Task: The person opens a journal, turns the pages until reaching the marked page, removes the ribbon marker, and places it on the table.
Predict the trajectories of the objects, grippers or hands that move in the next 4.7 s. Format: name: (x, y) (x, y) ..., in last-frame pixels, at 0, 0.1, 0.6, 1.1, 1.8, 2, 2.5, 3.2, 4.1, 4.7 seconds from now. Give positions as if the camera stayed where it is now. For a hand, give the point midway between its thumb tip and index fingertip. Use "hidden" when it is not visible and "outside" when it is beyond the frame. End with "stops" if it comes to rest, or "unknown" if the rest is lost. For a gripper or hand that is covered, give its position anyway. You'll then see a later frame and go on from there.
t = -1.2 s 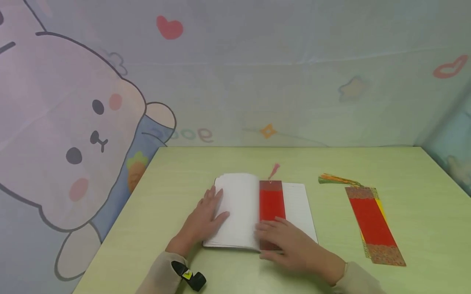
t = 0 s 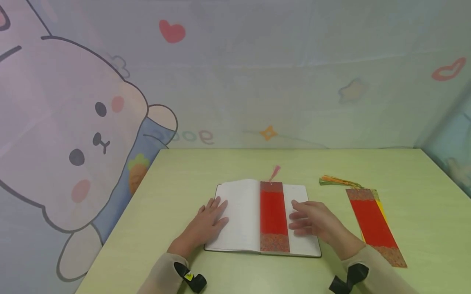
red bookmark with pink tassel: (273, 216) (273, 216) (266, 213) (268, 210) (287, 208) (295, 210) (317, 211) (349, 213) (373, 221) (370, 223)
right hand: (287, 202) (286, 202) (274, 203) (274, 201) (294, 200) (301, 201) (322, 202) (352, 205) (372, 211) (358, 203)

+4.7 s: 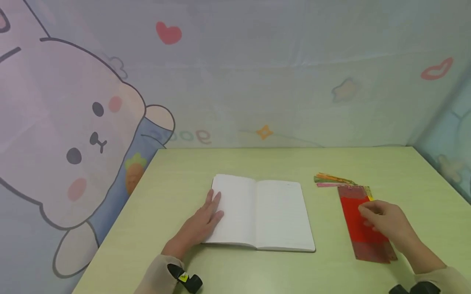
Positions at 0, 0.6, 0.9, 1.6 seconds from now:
brown journal with white pages: (258, 214) (260, 212) (265, 211) (282, 213)
left hand: (221, 199) (221, 186) (232, 185) (270, 230)
right hand: (352, 203) (339, 202) (336, 199) (333, 198)

